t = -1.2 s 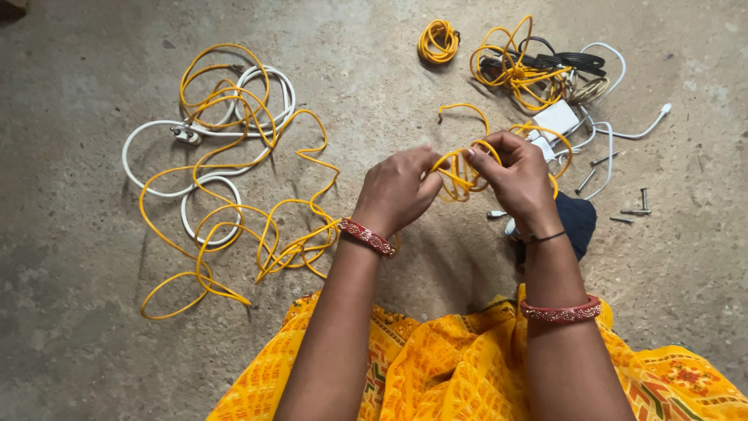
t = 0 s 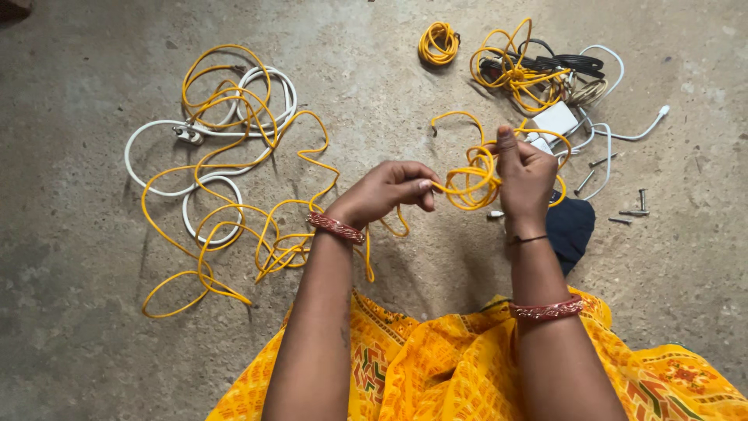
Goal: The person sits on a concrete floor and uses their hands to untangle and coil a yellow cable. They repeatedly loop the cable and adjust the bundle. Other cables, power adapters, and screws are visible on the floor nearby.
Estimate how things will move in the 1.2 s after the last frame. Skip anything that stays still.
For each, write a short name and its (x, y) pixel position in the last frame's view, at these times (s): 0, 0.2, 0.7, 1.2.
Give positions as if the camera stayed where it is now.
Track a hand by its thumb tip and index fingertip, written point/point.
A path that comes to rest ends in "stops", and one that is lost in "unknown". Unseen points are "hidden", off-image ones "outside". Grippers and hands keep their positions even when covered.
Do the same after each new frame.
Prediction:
partly coiled yellow cable: (473, 181) (477, 178) (529, 147) (463, 129)
left hand: (429, 184)/(437, 188) (419, 164)/(430, 168) (374, 154)/(381, 152) (386, 166)/(390, 144)
right hand: (501, 128)/(488, 152) (509, 123)/(493, 148) (576, 115)/(561, 118) (502, 140)/(492, 124)

